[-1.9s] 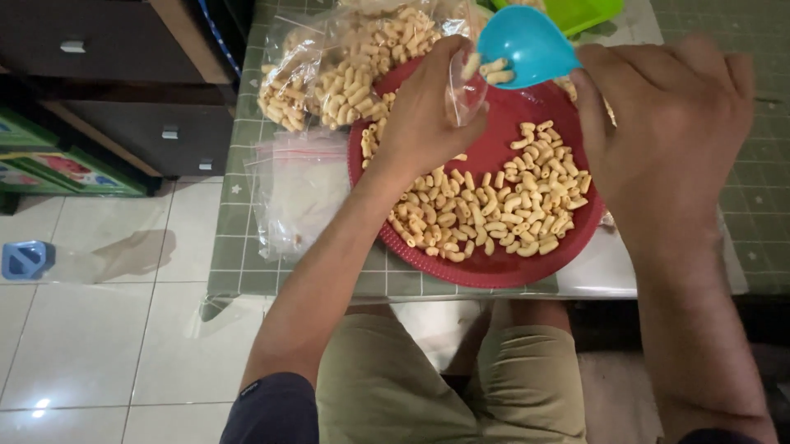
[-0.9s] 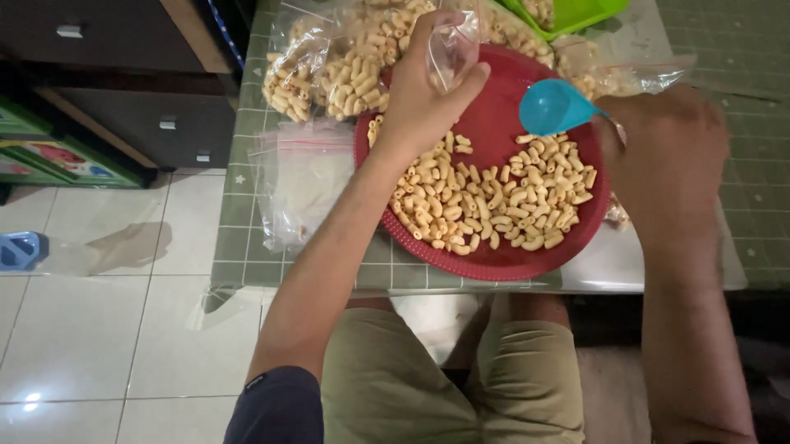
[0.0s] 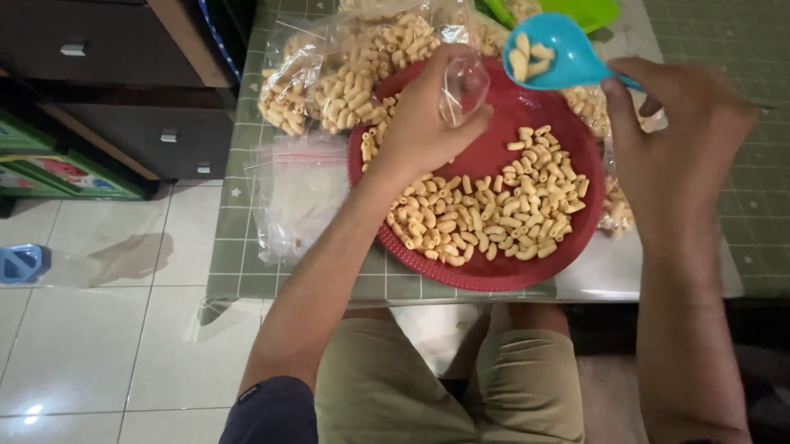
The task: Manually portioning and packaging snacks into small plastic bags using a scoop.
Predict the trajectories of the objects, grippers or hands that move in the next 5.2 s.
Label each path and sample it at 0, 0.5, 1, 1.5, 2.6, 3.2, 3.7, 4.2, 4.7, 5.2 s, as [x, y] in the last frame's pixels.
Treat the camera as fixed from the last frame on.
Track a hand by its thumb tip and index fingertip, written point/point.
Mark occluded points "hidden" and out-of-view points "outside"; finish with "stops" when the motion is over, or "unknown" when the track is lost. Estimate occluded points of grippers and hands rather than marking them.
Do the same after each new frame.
blue plastic scoop: [562, 57] [557, 56] [491, 86] [522, 39] [528, 178] [597, 42] [572, 43] [564, 42] [553, 20] [510, 79]
small clear zip bag: [463, 89] [465, 90] [445, 78] [463, 86] [482, 107] [476, 103] [475, 101] [471, 95] [438, 76] [435, 76]
left hand: [492, 113]/[478, 59] [494, 109]/[482, 60] [477, 81]/[470, 53] [484, 120]/[469, 45] [486, 140]/[492, 62] [498, 134]/[489, 61] [505, 126]/[488, 56] [504, 116]/[484, 48] [471, 80]/[446, 26] [465, 81]/[440, 27]
right hand: [603, 79]/[611, 64] [592, 77]/[601, 63] [526, 91]/[513, 80] [549, 75]/[548, 56] [509, 131]/[507, 127] [569, 62]/[566, 79] [554, 72]/[554, 71] [550, 73]/[550, 69] [577, 59]/[570, 49] [539, 93]/[537, 77]

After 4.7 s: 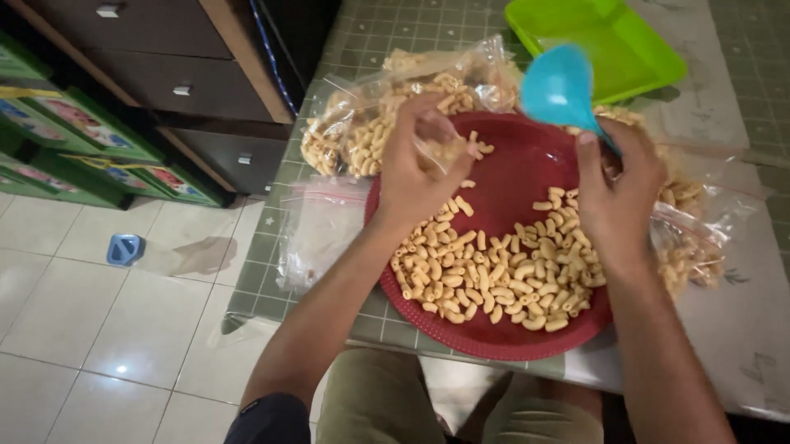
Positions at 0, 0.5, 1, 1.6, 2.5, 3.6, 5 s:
blue plastic scoop: [565, 94] [530, 142] [515, 140] [501, 146] [496, 166] [499, 166] [537, 116]
small clear zip bag: [438, 143] [437, 142] [442, 144] [446, 147] [447, 148] [449, 149] [462, 154]
left hand: [473, 147]/[444, 100] [469, 147]/[441, 100] [474, 147]/[448, 105] [480, 151]/[452, 107] [477, 150]/[454, 110] [481, 153]/[460, 113] [488, 167]/[468, 125]
right hand: [587, 134]/[585, 121] [560, 159]/[558, 143] [558, 181]/[545, 144] [552, 177]/[529, 151] [542, 187]/[524, 165] [541, 180]/[523, 163] [578, 146]/[570, 130]

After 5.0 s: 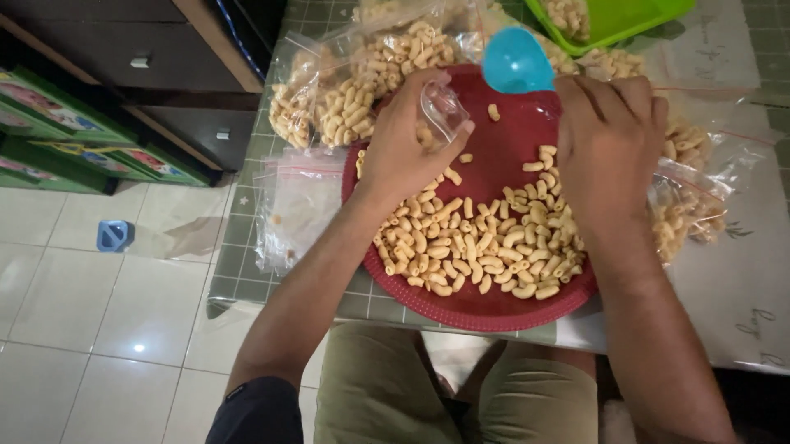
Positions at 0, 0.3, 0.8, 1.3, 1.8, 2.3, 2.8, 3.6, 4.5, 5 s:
blue plastic scoop: [522, 65] [521, 94] [472, 141] [497, 95] [491, 66] [481, 72] [508, 61] [477, 139] [479, 129] [496, 68]
small clear zip bag: [441, 115] [434, 110] [426, 109] [430, 107] [442, 118] [443, 116] [432, 109] [428, 108] [427, 106] [450, 122]
left hand: [470, 128]/[446, 81] [465, 121]/[439, 67] [459, 111]/[431, 63] [461, 116]/[435, 64] [477, 130]/[453, 91] [477, 126]/[452, 97] [466, 118]/[438, 65] [461, 113]/[432, 64] [459, 110]/[428, 64] [480, 136]/[459, 113]
right hand: [569, 97]/[559, 79] [555, 116]/[551, 97] [527, 150]/[498, 137] [546, 115]/[533, 94] [561, 102]/[542, 103] [530, 102]/[527, 111] [565, 90]/[547, 84] [516, 143]/[509, 128] [518, 135]/[510, 120] [558, 101]/[548, 96]

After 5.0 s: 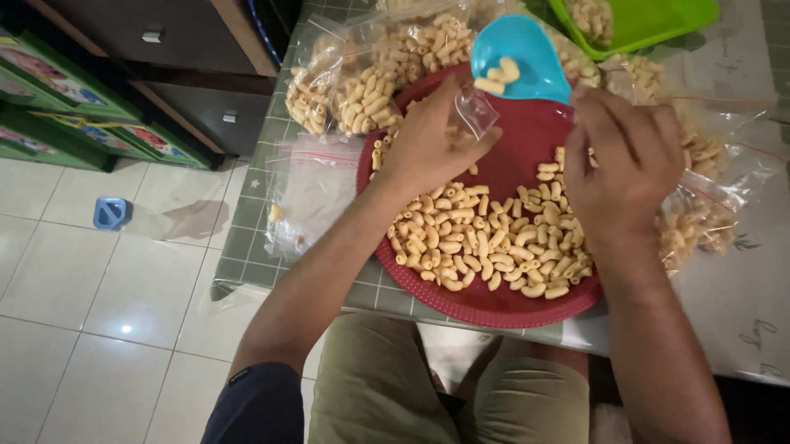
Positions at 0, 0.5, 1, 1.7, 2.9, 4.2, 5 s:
blue plastic scoop: [526, 64] [509, 72] [507, 108] [525, 75] [473, 138] [495, 66] [522, 102]
small clear zip bag: [472, 116] [469, 117] [449, 99] [451, 99] [429, 91] [462, 112] [443, 96]
left hand: [501, 133]/[481, 108] [501, 128]/[481, 83] [483, 103]/[456, 53] [485, 106]/[453, 53] [464, 84]/[437, 44] [497, 121]/[465, 69] [481, 101]/[449, 58]
right hand: [585, 101]/[578, 95] [578, 102]/[556, 107] [547, 128]/[536, 116] [584, 104]/[571, 88] [526, 157]/[497, 137] [561, 115]/[547, 106] [566, 139]/[553, 106]

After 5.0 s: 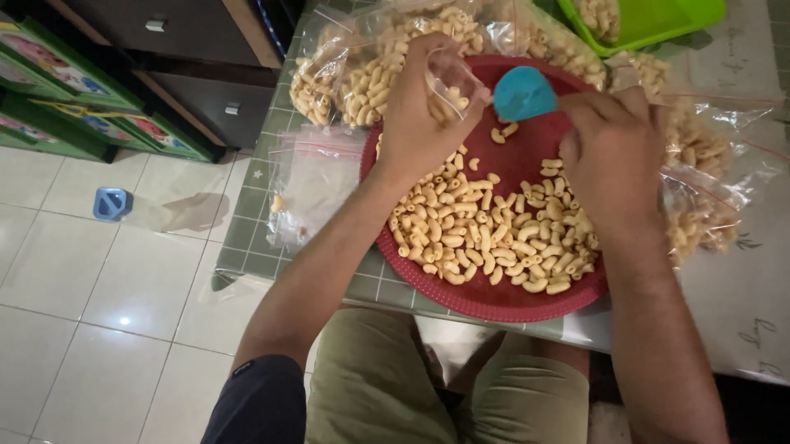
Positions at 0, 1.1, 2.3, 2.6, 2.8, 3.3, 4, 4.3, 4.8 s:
blue plastic scoop: [528, 96] [523, 53] [478, 150] [515, 99] [538, 48] [522, 48] [551, 96] [490, 152] [483, 161]
small clear zip bag: [451, 88] [470, 104] [438, 81] [445, 82] [462, 92] [469, 99] [445, 87] [453, 88] [453, 87]
left hand: [488, 93]/[457, 48] [506, 120]/[473, 65] [475, 73]/[441, 29] [477, 78]/[444, 29] [491, 105]/[464, 52] [501, 112]/[472, 63] [487, 86]/[451, 32] [490, 89]/[460, 39] [490, 93]/[456, 41]
right hand: [572, 134]/[560, 101] [608, 109]/[574, 87] [526, 154]/[501, 141] [568, 122]/[554, 95] [606, 95]/[588, 73] [606, 107]/[575, 88] [613, 123]/[583, 91] [562, 147]/[527, 130] [553, 147]/[513, 142]

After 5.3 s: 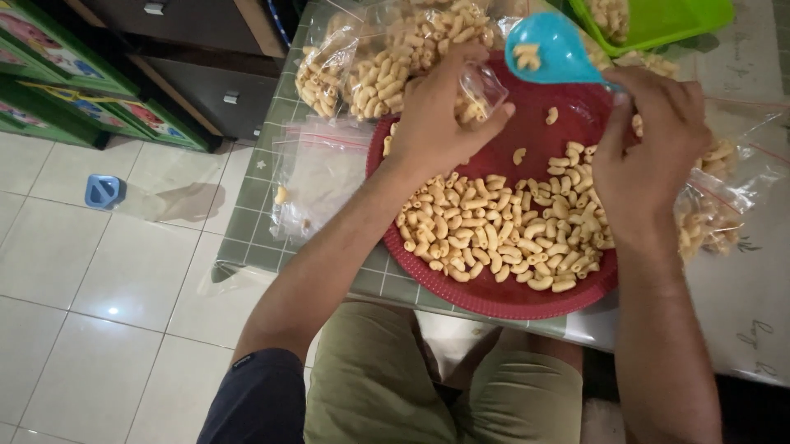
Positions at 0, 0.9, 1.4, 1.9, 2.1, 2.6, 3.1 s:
blue plastic scoop: [555, 54] [570, 89] [491, 150] [559, 41] [539, 45] [541, 96] [480, 125]
small clear zip bag: [478, 95] [463, 77] [460, 80] [478, 93] [481, 95] [448, 73] [430, 68]
left hand: [511, 107]/[488, 56] [499, 83]/[474, 29] [497, 79]/[475, 33] [507, 103]/[482, 54] [511, 110]/[493, 65] [486, 73]/[451, 23] [469, 62]/[430, 10]
right hand: [628, 90]/[609, 71] [624, 106]/[600, 84] [552, 148]/[526, 133] [632, 86]/[615, 67] [618, 91]/[589, 87] [610, 121]/[578, 94] [555, 146]/[512, 120]

